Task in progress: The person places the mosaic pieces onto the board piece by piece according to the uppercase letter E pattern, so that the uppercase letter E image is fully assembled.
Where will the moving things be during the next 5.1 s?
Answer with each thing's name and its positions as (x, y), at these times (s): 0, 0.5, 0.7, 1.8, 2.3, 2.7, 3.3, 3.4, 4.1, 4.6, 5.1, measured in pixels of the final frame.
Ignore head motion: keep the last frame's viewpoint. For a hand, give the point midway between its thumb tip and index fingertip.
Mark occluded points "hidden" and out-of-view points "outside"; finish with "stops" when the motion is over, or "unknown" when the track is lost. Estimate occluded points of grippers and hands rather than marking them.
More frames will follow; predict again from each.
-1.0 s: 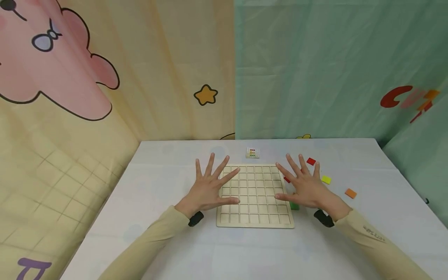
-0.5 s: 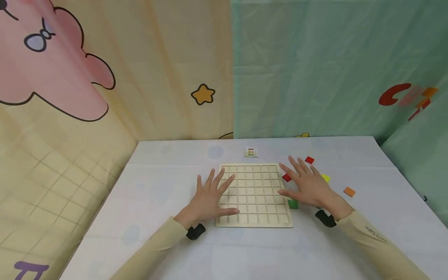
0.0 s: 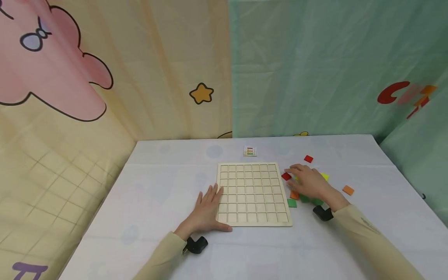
red square tile: (286, 177) (288, 178) (290, 179) (253, 171) (246, 172) stops
right hand: (286, 177) (288, 179) (290, 181) (254, 171) (245, 171) (247, 171) (247, 172) (249, 171) (294, 164) (299, 169) (298, 171)

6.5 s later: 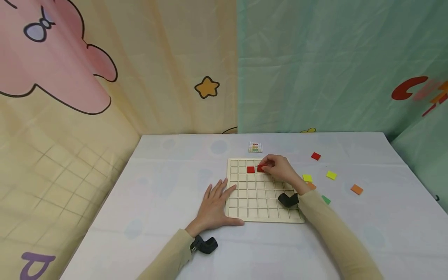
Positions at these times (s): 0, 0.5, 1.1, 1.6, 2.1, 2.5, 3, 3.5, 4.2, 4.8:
red square tile: (316, 156) (316, 156) (316, 156) (316, 156) (316, 156) (315, 158) (311, 160) (282, 164) (268, 169) (267, 170)
right hand: (261, 168) (259, 169) (262, 170) (280, 159) (313, 155) (311, 160) (307, 162) (281, 165) (267, 168) (269, 169)

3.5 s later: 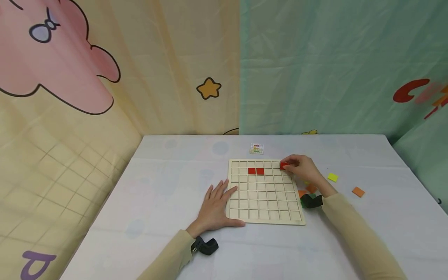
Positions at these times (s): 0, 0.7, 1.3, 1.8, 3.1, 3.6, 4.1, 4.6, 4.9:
red square tile: (283, 166) (269, 170) stops
yellow square tile: (309, 180) (309, 180) (309, 180) hidden (305, 175) (270, 177) (252, 177) stops
right hand: (283, 166) (269, 170) (270, 170) (287, 171) (303, 177) (270, 179) (252, 177) stops

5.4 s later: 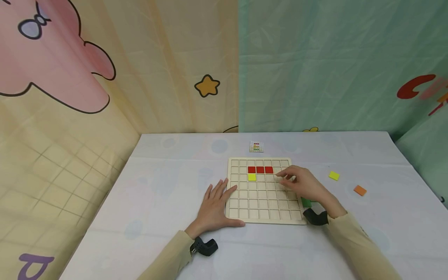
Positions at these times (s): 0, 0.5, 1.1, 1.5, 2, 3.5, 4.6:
orange square tile: (313, 188) (312, 188) (313, 186) (308, 182) (271, 184) (252, 185) (252, 185)
right hand: (278, 181) (308, 187) (311, 187) (306, 183) (271, 185) (265, 193) (302, 191)

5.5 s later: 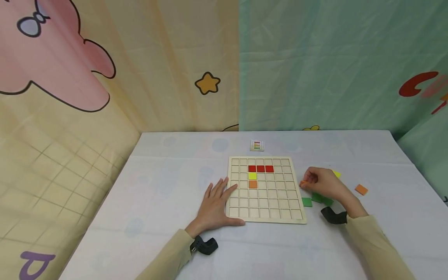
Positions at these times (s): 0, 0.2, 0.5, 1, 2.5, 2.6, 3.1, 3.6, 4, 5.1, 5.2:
orange square tile: (304, 185) (294, 178) (269, 183) (262, 184) stops
orange square tile: (361, 189) (361, 189) (361, 189) (361, 189) (361, 189) (361, 189) (360, 190) (359, 190) (358, 190) (276, 181) (275, 182)
right hand: (303, 185) (292, 180) (269, 184) (262, 184) (300, 182) (311, 179) (350, 181) (360, 193) (357, 193) (276, 183) (275, 183)

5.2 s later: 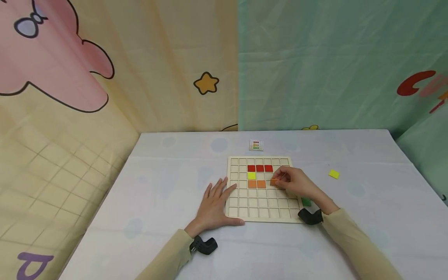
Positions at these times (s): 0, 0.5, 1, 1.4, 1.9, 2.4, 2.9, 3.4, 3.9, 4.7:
yellow square tile: (334, 174) (334, 174) (334, 174) (334, 174) (334, 174) (333, 177) (326, 181) (305, 177) (266, 190) (252, 192)
right hand: (274, 182) (271, 185) (272, 186) (288, 184) (326, 175) (331, 180) (326, 183) (304, 180) (266, 193) (253, 193)

